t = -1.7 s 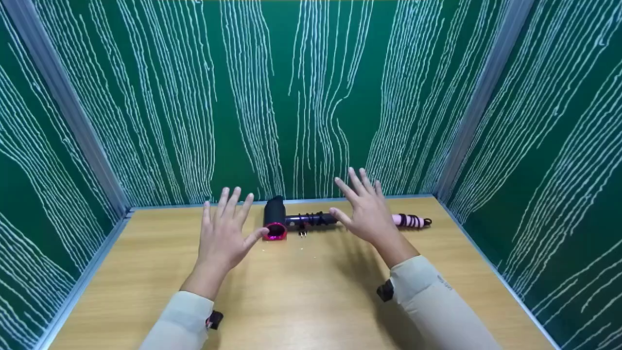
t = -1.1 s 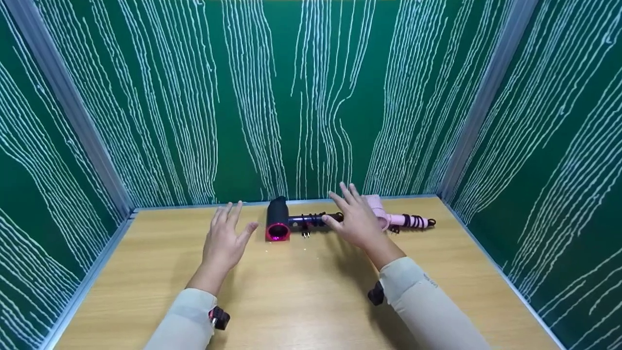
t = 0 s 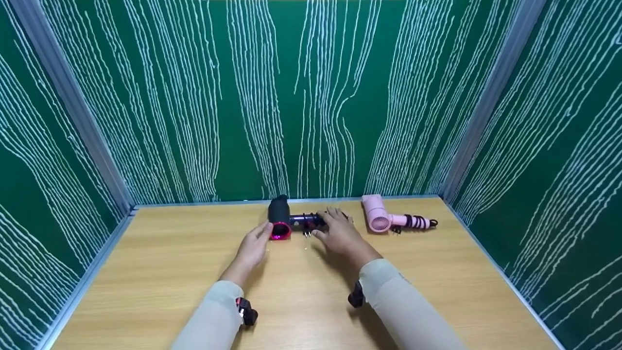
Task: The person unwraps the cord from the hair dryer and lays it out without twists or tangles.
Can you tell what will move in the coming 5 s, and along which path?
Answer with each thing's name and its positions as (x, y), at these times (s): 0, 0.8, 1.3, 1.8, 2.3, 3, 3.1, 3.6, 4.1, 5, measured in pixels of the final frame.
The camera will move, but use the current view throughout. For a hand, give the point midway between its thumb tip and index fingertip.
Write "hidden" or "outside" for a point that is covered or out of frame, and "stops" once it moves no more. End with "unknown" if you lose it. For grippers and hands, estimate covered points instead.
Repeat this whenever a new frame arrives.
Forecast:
black hair dryer with magenta ring and cord: (289, 219) (287, 231) (282, 240) (283, 240) (284, 238) (279, 246) (279, 244) (284, 246) (285, 248) (269, 234)
left hand: (281, 219) (279, 220) (276, 228) (281, 230) (282, 227) (280, 230) (280, 230) (288, 226) (291, 228) (269, 215)
right hand: (328, 219) (326, 230) (317, 240) (308, 241) (312, 242) (311, 245) (309, 246) (311, 240) (309, 226) (305, 224)

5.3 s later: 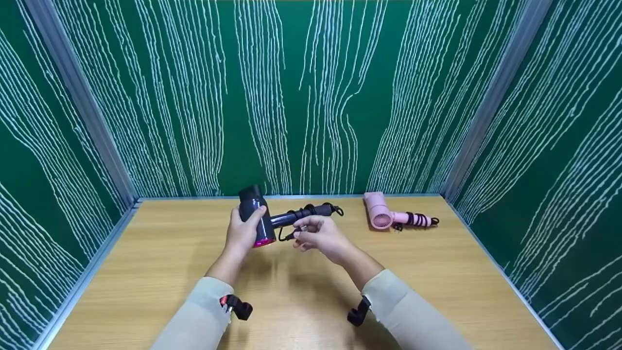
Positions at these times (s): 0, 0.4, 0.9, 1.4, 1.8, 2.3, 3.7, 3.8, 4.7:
black hair dryer with magenta ring and cord: (268, 221) (271, 219) (277, 232) (276, 240) (273, 238) (267, 231) (271, 226) (271, 228) (273, 245)
left hand: (268, 204) (269, 202) (278, 209) (281, 215) (278, 216) (267, 210) (271, 206) (271, 207) (281, 220)
right hand: (306, 230) (310, 238) (319, 239) (325, 227) (329, 222) (321, 225) (319, 241) (320, 240) (327, 226)

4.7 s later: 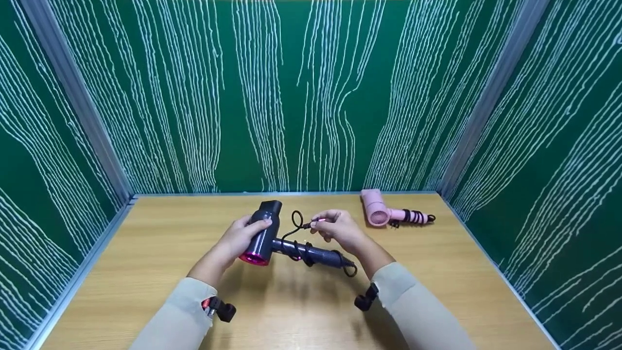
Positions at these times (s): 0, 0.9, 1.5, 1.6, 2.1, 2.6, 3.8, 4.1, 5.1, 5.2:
black hair dryer with magenta ring and cord: (271, 242) (252, 224) (251, 219) (252, 219) (263, 227) (264, 237) (252, 231) (247, 227) (245, 220) (244, 219)
left hand: (279, 217) (246, 206) (244, 202) (247, 201) (261, 205) (267, 211) (250, 208) (241, 205) stops
right hand: (324, 223) (324, 224) (326, 231) (326, 231) (331, 229) (334, 224) (330, 211) (330, 211) (334, 221) (335, 221)

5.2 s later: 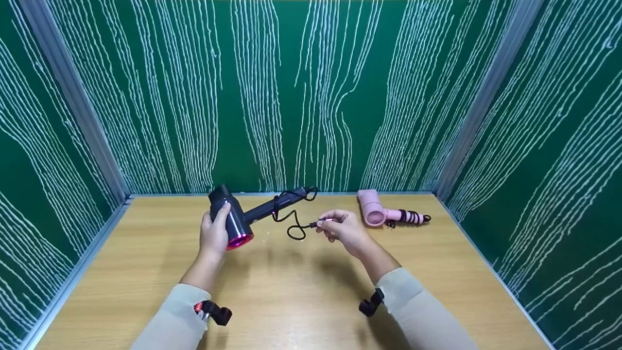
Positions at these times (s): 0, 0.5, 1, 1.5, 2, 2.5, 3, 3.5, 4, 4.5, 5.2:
black hair dryer with magenta ring and cord: (242, 219) (244, 225) (246, 236) (248, 243) (248, 237) (240, 229) (235, 223) (228, 219) (235, 217) (247, 223) (253, 245)
left hand: (235, 202) (240, 205) (245, 212) (253, 216) (250, 213) (236, 206) (227, 205) (218, 202) (228, 200) (242, 202) (260, 219)
right hand: (332, 221) (337, 222) (338, 221) (335, 218) (327, 207) (318, 205) (317, 209) (321, 217) (325, 221) (328, 224) (331, 223)

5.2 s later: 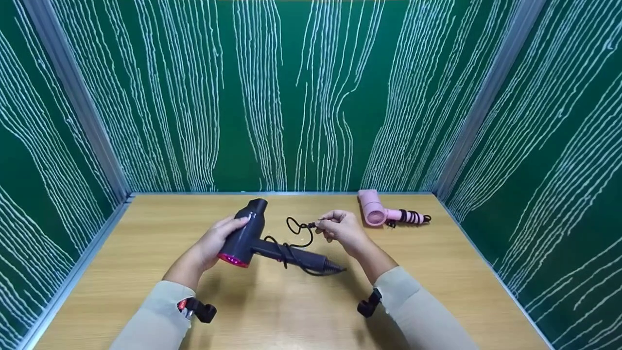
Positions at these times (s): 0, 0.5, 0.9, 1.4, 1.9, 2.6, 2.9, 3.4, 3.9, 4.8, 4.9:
black hair dryer with magenta ring and cord: (254, 243) (251, 250) (254, 251) (252, 241) (243, 230) (234, 220) (233, 217) (236, 215) (246, 215) (261, 236) (260, 239)
left hand: (260, 218) (261, 222) (262, 223) (256, 217) (239, 209) (225, 203) (224, 201) (227, 198) (238, 197) (266, 210) (267, 212)
right hand: (331, 222) (328, 216) (325, 207) (325, 199) (322, 198) (334, 201) (337, 206) (338, 212) stops

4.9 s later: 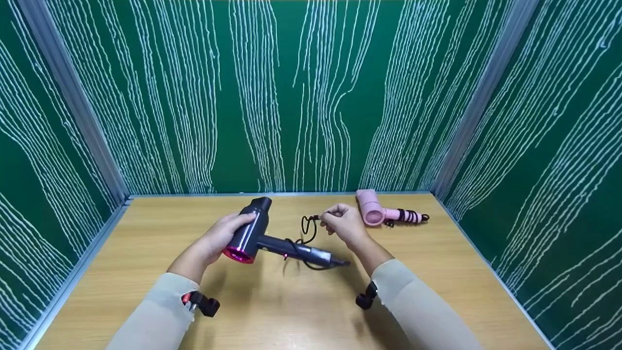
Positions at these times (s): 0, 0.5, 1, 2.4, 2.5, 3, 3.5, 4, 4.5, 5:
black hair dryer with magenta ring and cord: (258, 239) (256, 243) (251, 231) (216, 212) (210, 212) (180, 218) (154, 226) (136, 231) stops
left hand: (265, 212) (266, 216) (255, 204) (205, 200) (198, 200) (165, 209) (134, 218) (112, 226) stops
right hand: (335, 214) (334, 207) (334, 198) (358, 204) (363, 203) (387, 203) (413, 206) (446, 205) (477, 213) (496, 230)

